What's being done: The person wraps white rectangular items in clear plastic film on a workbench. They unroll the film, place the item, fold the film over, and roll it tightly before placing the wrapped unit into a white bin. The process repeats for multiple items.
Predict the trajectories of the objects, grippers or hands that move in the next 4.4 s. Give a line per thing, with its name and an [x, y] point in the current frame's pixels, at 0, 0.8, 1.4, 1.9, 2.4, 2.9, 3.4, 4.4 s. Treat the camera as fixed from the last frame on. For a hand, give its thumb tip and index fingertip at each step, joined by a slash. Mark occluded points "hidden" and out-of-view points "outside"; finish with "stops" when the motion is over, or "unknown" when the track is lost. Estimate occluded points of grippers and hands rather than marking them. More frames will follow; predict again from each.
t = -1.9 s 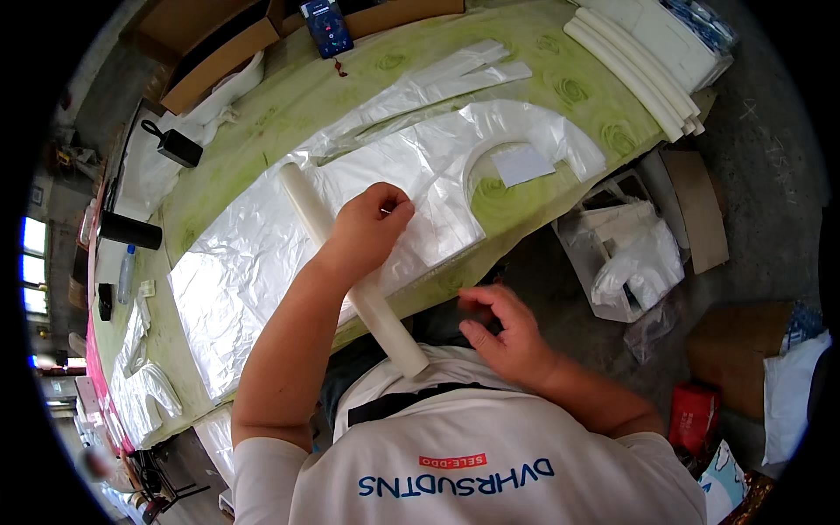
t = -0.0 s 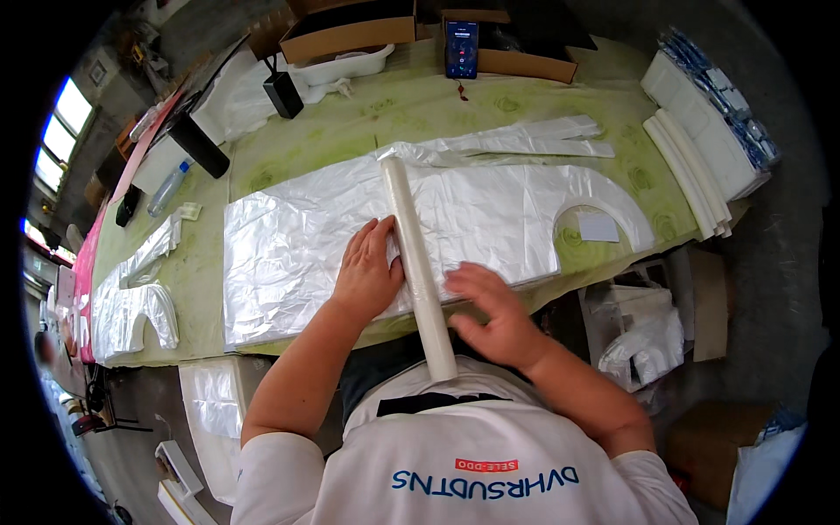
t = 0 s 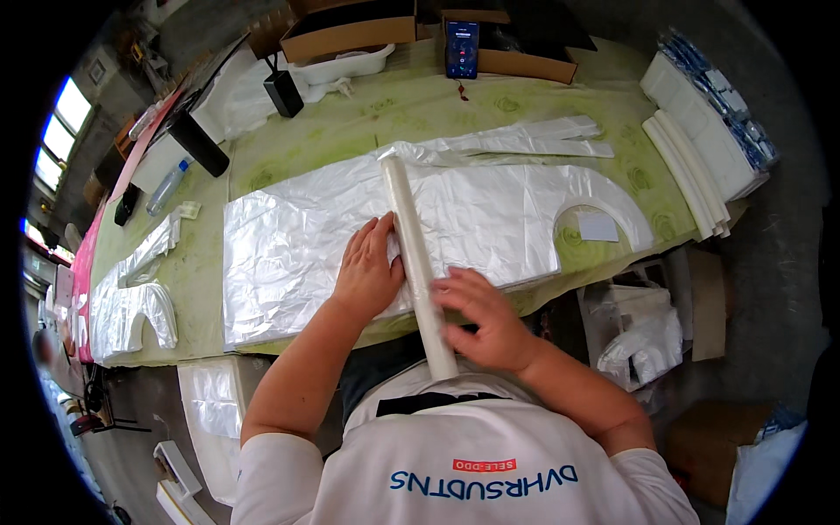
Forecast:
cream-colored rolling tube: [417, 266] [379, 278] [380, 279] [382, 279] [364, 280] [352, 284] [302, 290] [220, 308]
thin translucent plastic sheet: [374, 243] [349, 238] [343, 240] [350, 243] [309, 256] [295, 263] [273, 255] [221, 278]
left hand: [394, 258]/[390, 218] [384, 275]/[386, 234] [386, 275]/[390, 240] [387, 271]/[392, 240] [362, 316]/[365, 294] [296, 263]/[296, 243] [294, 279]/[287, 269] [230, 334]/[199, 301]
right hand: [446, 328]/[438, 298] [396, 237]/[386, 208] [662, 159]/[666, 158] [453, 206]/[461, 172] [347, 314]/[334, 285] [341, 362]/[337, 352] [366, 395]/[358, 390] [402, 386]/[394, 381]

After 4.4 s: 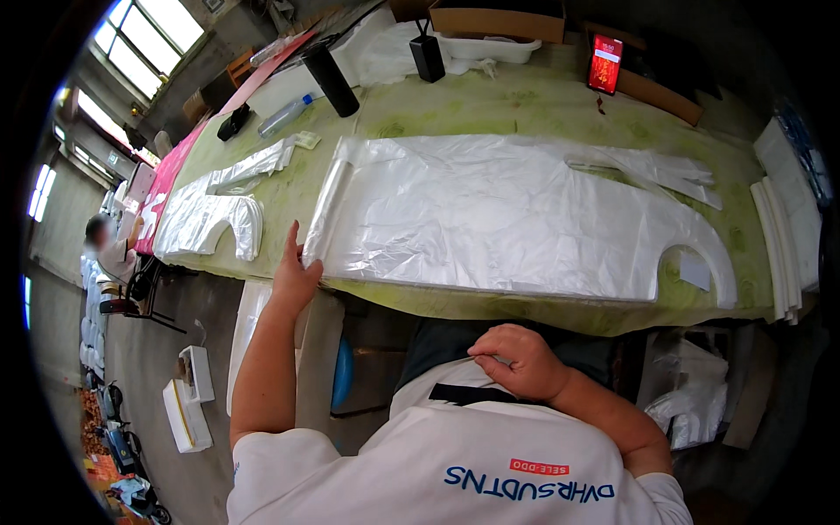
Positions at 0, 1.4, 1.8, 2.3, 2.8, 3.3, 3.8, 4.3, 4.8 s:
cream-colored rolling tube: [318, 236] [471, 290] [520, 279] [545, 298] [542, 306] [540, 301] [545, 312] [603, 414] [569, 265]
thin translucent plastic sheet: [325, 210] [465, 247] [504, 234] [526, 255] [526, 272] [524, 266] [516, 258] [514, 247] [517, 254]
left hand: [317, 264]/[294, 225] [468, 343]/[466, 325] [504, 290]/[512, 259] [453, 172]/[449, 156] [493, 202]/[479, 200] [485, 193]/[475, 199] [477, 177]/[461, 171] [491, 157]/[467, 142] [525, 330]/[549, 272]
right hand: [480, 363]/[475, 355] [488, 300]/[484, 299] [537, 296]/[538, 289] [568, 339]/[571, 325] [567, 354]/[572, 337] [557, 341]/[564, 322] [570, 405]/[585, 358] [611, 485]/[618, 456] [624, 353]/[633, 312]

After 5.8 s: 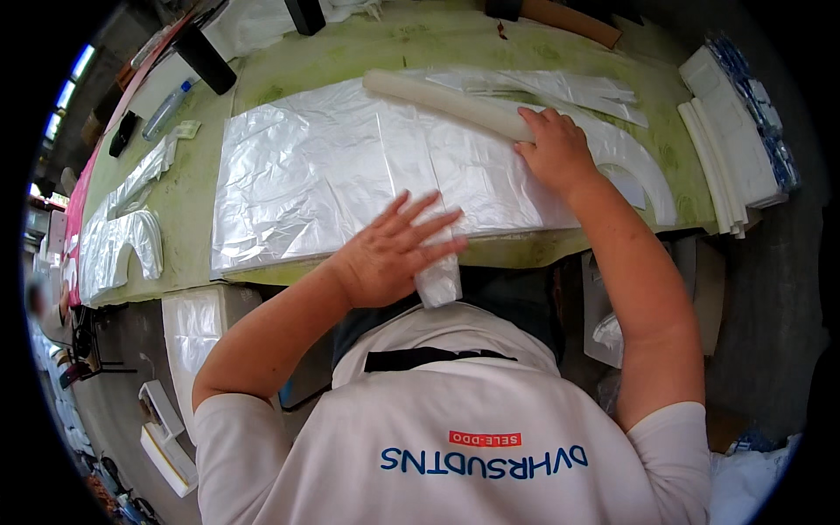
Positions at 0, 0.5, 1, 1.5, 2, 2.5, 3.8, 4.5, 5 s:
cream-colored rolling tube: [466, 110] [480, 119] stops
thin translucent plastic sheet: [420, 203] [420, 211] [418, 207] [409, 180] [415, 184] [446, 214] [450, 190] [442, 284] [430, 297]
left hand: [415, 269]/[455, 235] [408, 258]/[437, 215] [396, 247]/[415, 227] [395, 224]/[374, 174] [432, 245]/[426, 175] [410, 245]/[445, 212] [448, 248]/[447, 197] [435, 269]/[444, 258] [409, 268]/[418, 268]
right hand: [523, 146]/[525, 112] [471, 259]/[441, 248] [449, 255]/[438, 243] [436, 202]/[440, 197] [438, 211]/[444, 189] [485, 240]/[469, 218] [464, 197]/[454, 157] [458, 267]/[464, 249] [446, 283]/[449, 282]

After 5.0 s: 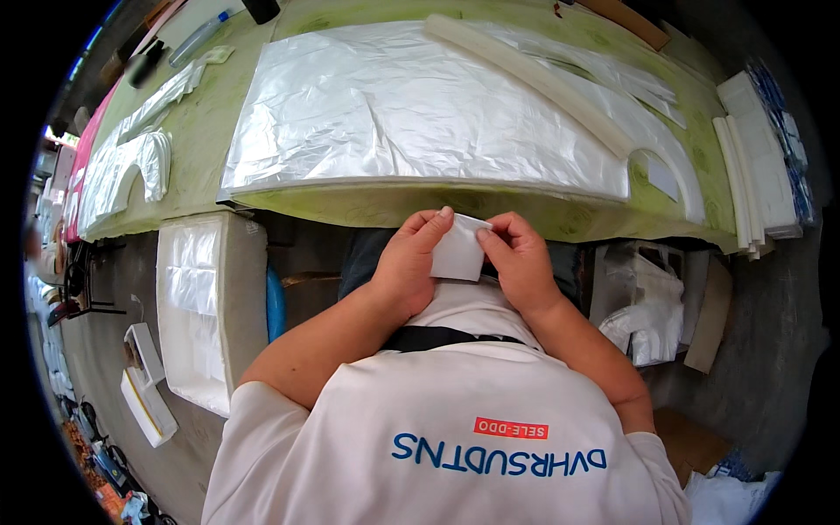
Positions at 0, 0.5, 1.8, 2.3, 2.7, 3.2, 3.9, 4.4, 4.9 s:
cream-colored rolling tube: [535, 79] [535, 79] [535, 79] [533, 80] [538, 107] [499, 137] stops
thin translucent plastic sheet: [458, 247] [447, 237] [223, 336] hidden hidden hidden hidden hidden hidden
thin translucent plastic sheet: [446, 112] [446, 112] [446, 112] [446, 112] [446, 112] [446, 112] [469, 132] [483, 144] [398, 133]
left hand: [441, 211]/[449, 214] [429, 244]/[417, 224] [234, 333]/[228, 320] [176, 287]/[173, 279] [484, 160]/[494, 111] [536, 173]/[553, 129] [575, 142]/[567, 139] [623, 105]/[608, 98] [345, 32]/[340, 29]
right hand: [478, 234]/[480, 235] [489, 228]/[481, 224] [474, 230]/[465, 226] [616, 162]/[620, 129] [580, 213]/[592, 170] [515, 261]/[526, 220] [596, 220]/[605, 203] [611, 137]/[619, 103] [641, 134]/[665, 124]

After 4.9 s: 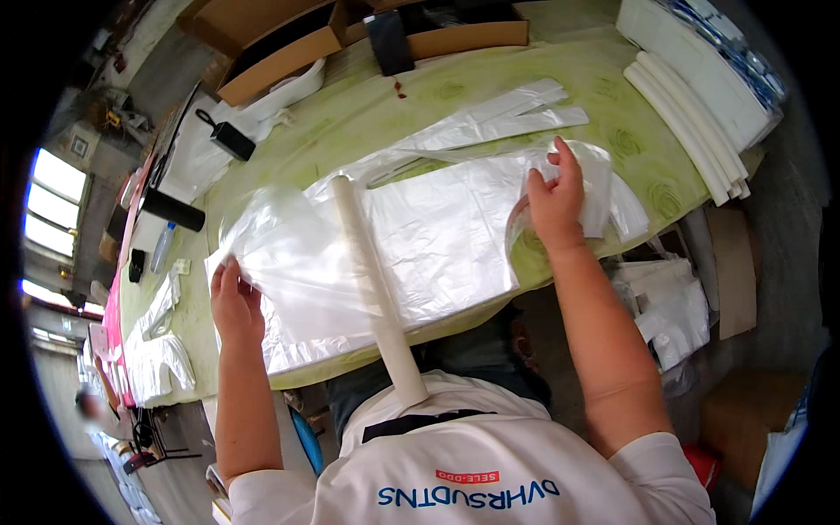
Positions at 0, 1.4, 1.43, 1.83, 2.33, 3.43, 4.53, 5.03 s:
cream-colored rolling tube: [374, 289] [343, 304] [343, 303] [335, 309] [342, 305] [339, 306] [331, 309] [325, 313]
thin translucent plastic sheet: [348, 269] [361, 253] [361, 252] [367, 255] [370, 254] [357, 255] [341, 264] [328, 264]
left hand: [234, 261]/[233, 256] [334, 315]/[331, 290] [341, 312]/[339, 285] [350, 324]/[334, 290] [364, 339]/[347, 294] [340, 322]/[307, 279] [312, 313]/[317, 289] [300, 294]/[294, 263]
right hand: [532, 172]/[553, 140] [370, 373]/[352, 356] [369, 373]/[351, 357] [390, 289]/[378, 262] [386, 186]/[395, 152] [417, 241]/[416, 187] [330, 388]/[313, 384] [343, 369]/[328, 362]

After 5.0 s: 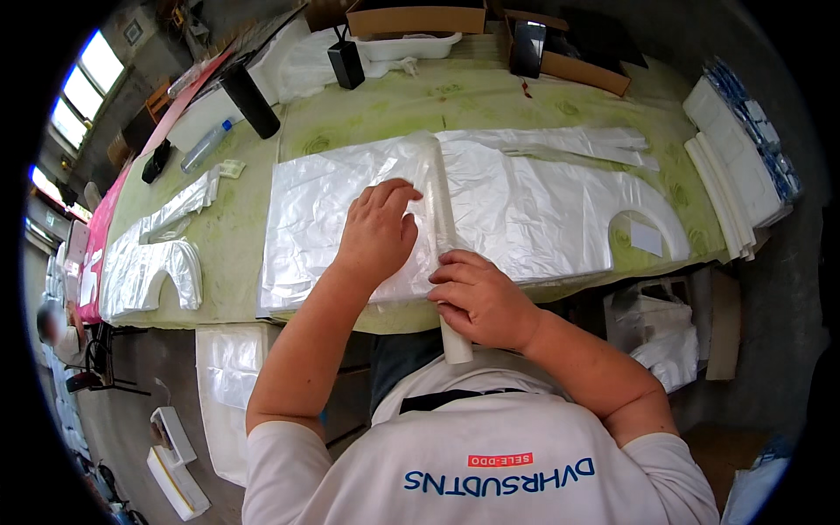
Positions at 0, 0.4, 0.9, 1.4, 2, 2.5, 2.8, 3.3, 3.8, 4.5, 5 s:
cream-colored rolling tube: [445, 247] [447, 244] [445, 247] [448, 251] [440, 247] [408, 251] [350, 247] [282, 254] [237, 265] [443, 298] [442, 300]
thin translucent plastic sheet: [381, 223] [382, 221] [378, 230] [383, 229] [373, 221] [349, 222] [321, 226] [283, 226] [234, 227] [440, 258] [441, 261]
left hand: [410, 224]/[419, 190] [420, 215]/[421, 170] [419, 203]/[428, 155] [423, 228]/[428, 181] [438, 245]/[460, 226] [433, 257]/[429, 236] [366, 248]/[354, 220] [316, 278]/[287, 240] [247, 287]/[220, 264] [463, 329]/[420, 277] [470, 364]/[426, 304]
right hand: [448, 309]/[437, 297] [450, 306]/[438, 294] [447, 299]/[435, 289] [450, 296]/[436, 288] [426, 298]/[421, 290] [451, 320]/[444, 311] [473, 333]/[467, 324] [479, 347]/[471, 341] [491, 344]/[484, 339] [478, 307]/[467, 301] [464, 311]/[455, 315]

